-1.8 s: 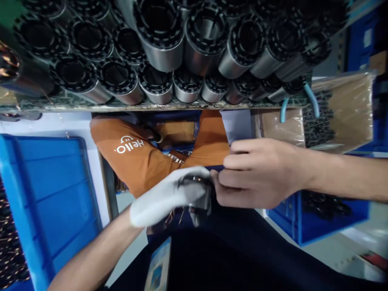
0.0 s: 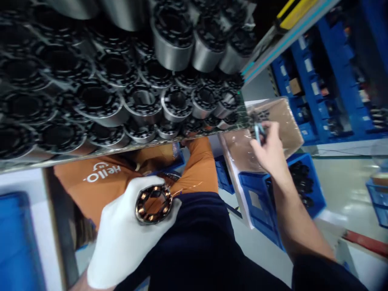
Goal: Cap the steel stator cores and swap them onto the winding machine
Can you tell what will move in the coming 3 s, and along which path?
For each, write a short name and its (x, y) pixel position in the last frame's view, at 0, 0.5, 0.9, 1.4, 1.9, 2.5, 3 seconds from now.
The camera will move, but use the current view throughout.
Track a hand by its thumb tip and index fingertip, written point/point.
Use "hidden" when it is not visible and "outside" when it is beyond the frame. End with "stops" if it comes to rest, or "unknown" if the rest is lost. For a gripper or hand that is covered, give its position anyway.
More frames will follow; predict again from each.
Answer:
copper-wound stator: (153, 204) (119, 222) (108, 238) (123, 198) (143, 216) (139, 227) (146, 215)
cutters with light blue handles: (258, 129) (169, 206) (152, 214) (141, 185) (157, 188) (172, 218) (167, 212)
left hand: (170, 198)/(158, 184) (146, 204)/(121, 195) (139, 217)/(105, 212) (137, 194)/(122, 191) (132, 246)/(127, 216) (162, 233)/(151, 221) (159, 217)/(148, 215)
right hand: (247, 142)/(251, 128) (170, 222)/(152, 199) (158, 222)/(132, 209) (134, 192)/(139, 196) (155, 232)/(140, 205) (182, 211)/(149, 213) (178, 204)/(145, 203)

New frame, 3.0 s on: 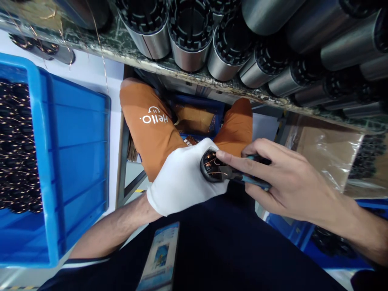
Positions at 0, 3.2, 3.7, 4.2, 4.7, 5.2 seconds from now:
copper-wound stator: (85, 11) outside (134, 171) (168, 171) (185, 172) (198, 173)
cutters with light blue handles: (241, 175) (198, 169) (203, 177) (213, 179) (195, 141) (239, 167)
right hand: (248, 173)/(220, 154) (196, 168)/(194, 160) (205, 175)/(183, 143) (206, 183)/(186, 159) (193, 160)/(192, 164) (206, 200)/(206, 166)

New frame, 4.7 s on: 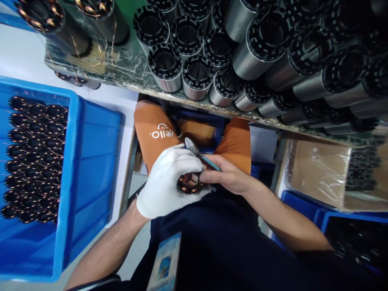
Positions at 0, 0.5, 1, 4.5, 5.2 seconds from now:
copper-wound stator: (191, 181) (202, 182) (207, 179) (89, 137) hidden
cutters with light blue handles: (201, 155) (238, 175) (244, 191) hidden (196, 176)
left hand: (207, 189)/(201, 179) (221, 214)/(223, 187) (227, 197)/(217, 184) (96, 139)/(95, 139) (87, 42)/(63, 39)
right hand: (199, 170)/(197, 174) (210, 207)/(209, 176) (247, 189)/(221, 172) unknown

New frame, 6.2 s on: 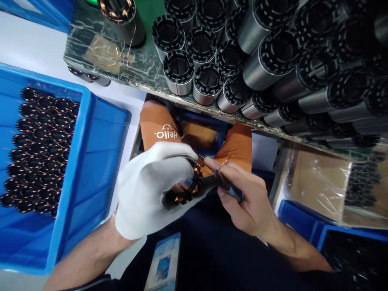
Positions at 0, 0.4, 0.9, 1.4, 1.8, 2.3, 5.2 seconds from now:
copper-wound stator: (184, 184) (187, 157) (214, 175) (207, 183) (211, 176) hidden hidden
cutters with light blue handles: (226, 184) (209, 153) (242, 157) (249, 198) (245, 187) (244, 184) (179, 174)
left hand: (197, 181)/(197, 178) (192, 157)/(189, 146) (203, 207)/(204, 172) (229, 207)/(220, 188) (226, 188)/(219, 175) unknown
right hand: (221, 190)/(205, 161) (201, 157)/(194, 158) (210, 195)/(215, 163) (251, 198)/(225, 179) (250, 188)/(225, 168) (247, 183)/(225, 163) (172, 188)/(170, 172)

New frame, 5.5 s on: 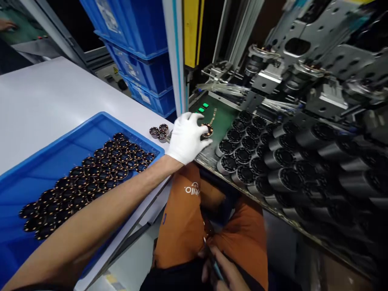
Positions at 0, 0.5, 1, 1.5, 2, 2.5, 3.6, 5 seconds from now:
copper-wound stator: (206, 131) (240, 235) (235, 250) (226, 241) (238, 265) (238, 253) (248, 257) (205, 256)
cutters with light blue handles: (214, 263) (252, 260) (260, 268) (232, 224) (266, 264) (274, 289) (274, 281) (223, 238)
left hand: (209, 140)/(204, 136) (248, 248)/(245, 219) (240, 263)/(246, 234) (233, 249)/(237, 228) outside/(247, 277) (246, 285)/(249, 264) (248, 270)/(244, 255) (198, 263)/(200, 269)
right hand: (206, 288)/(194, 257) (247, 272)/(236, 237) (250, 276)/(241, 243) (231, 232)/(219, 240) outside/(244, 257) outside/(251, 253) (274, 283)/(254, 241) (230, 267)/(213, 258)

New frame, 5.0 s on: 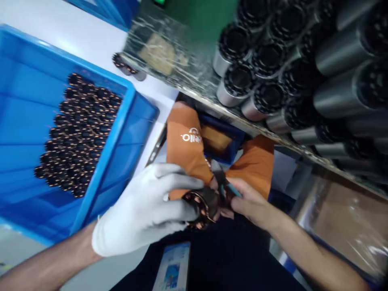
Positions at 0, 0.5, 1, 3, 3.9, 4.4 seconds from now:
copper-wound stator: (200, 208) (122, 139) (133, 132) hidden hidden hidden
cutters with light blue handles: (224, 184) (211, 175) (203, 169) hidden hidden hidden
black plastic end caps: hidden hidden hidden (341, 256) (323, 250) hidden
left hand: (192, 213)/(195, 217) (128, 142)/(128, 142) (130, 140)/(134, 134) (331, 233)/(327, 222) outside outside

